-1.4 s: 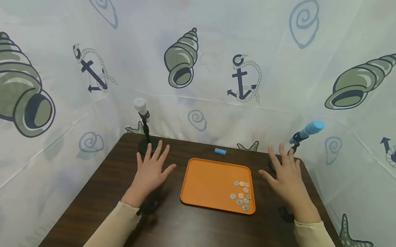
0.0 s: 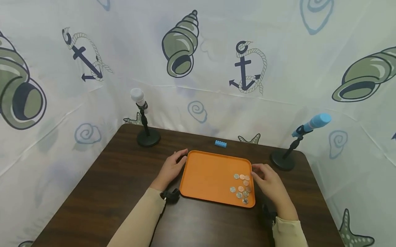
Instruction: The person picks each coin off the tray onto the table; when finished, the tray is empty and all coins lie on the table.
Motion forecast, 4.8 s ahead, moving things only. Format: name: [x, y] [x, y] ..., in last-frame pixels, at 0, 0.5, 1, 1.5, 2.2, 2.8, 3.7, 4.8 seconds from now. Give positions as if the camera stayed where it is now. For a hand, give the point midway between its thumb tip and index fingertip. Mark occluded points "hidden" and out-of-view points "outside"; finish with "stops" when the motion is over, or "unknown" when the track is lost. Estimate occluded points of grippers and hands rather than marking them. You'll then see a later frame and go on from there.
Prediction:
copper coin: [247, 178] [247, 178] [247, 176] [248, 177] [257, 176] [269, 176] [264, 174] [262, 174]
right hand: [246, 169] [245, 174] [242, 175] [241, 177] [253, 173] [264, 172] [258, 173] [258, 172]

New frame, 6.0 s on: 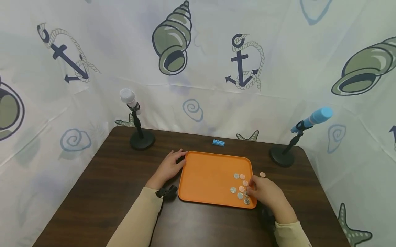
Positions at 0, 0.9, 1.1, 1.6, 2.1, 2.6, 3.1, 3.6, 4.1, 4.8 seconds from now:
copper coin: [249, 189] [264, 180] [271, 175] [277, 172] [271, 174] [270, 175] stops
right hand: [243, 189] [262, 179] [269, 174] [270, 172] [266, 174] [266, 174] [265, 175] [263, 175] [267, 172] [270, 171]

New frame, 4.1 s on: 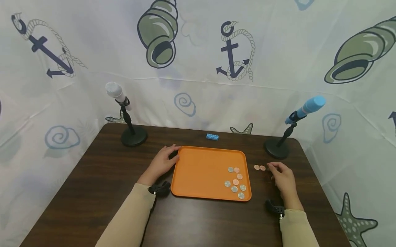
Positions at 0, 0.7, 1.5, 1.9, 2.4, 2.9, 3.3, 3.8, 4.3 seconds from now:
silver coin: [243, 187] [243, 187] [243, 187] [243, 188] [240, 188] [272, 171] [279, 167] [274, 169] [270, 169]
right hand: [262, 164] [265, 164] [238, 185] [237, 189] [237, 189] [266, 172] [274, 166] [270, 169] [266, 170]

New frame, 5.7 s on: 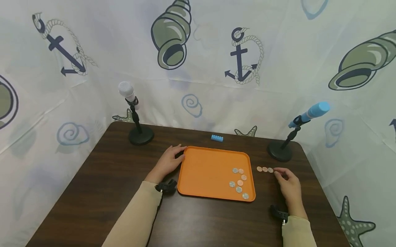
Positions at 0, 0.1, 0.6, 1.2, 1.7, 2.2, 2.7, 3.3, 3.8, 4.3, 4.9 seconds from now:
silver coin: [235, 170] [235, 170] [235, 170] [235, 171] [236, 170] [260, 166] [283, 167] [281, 166] [279, 169] stops
right hand: [269, 170] [268, 171] [234, 174] [228, 171] [229, 173] [253, 165] [276, 165] [275, 166] [276, 168] [275, 171] [273, 172]

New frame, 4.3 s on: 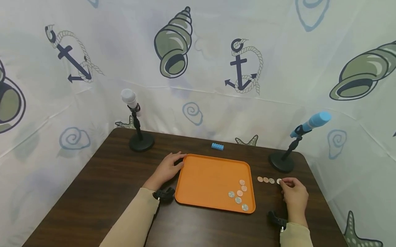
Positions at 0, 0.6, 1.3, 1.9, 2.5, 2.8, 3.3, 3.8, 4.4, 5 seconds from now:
copper coin: [244, 188] [244, 188] [244, 188] [244, 188] [244, 188] [244, 187] [243, 187] [244, 186] [280, 180] [283, 182]
right hand: [276, 181] [274, 181] [278, 179] [267, 179] [241, 186] [238, 188] [237, 189] [239, 188] [274, 180] [280, 182]

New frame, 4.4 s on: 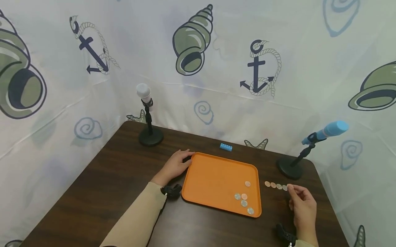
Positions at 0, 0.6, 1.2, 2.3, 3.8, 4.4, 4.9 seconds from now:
right hand: [283, 185] [288, 187] [293, 190] [291, 192] [256, 190] [241, 184] [242, 186]

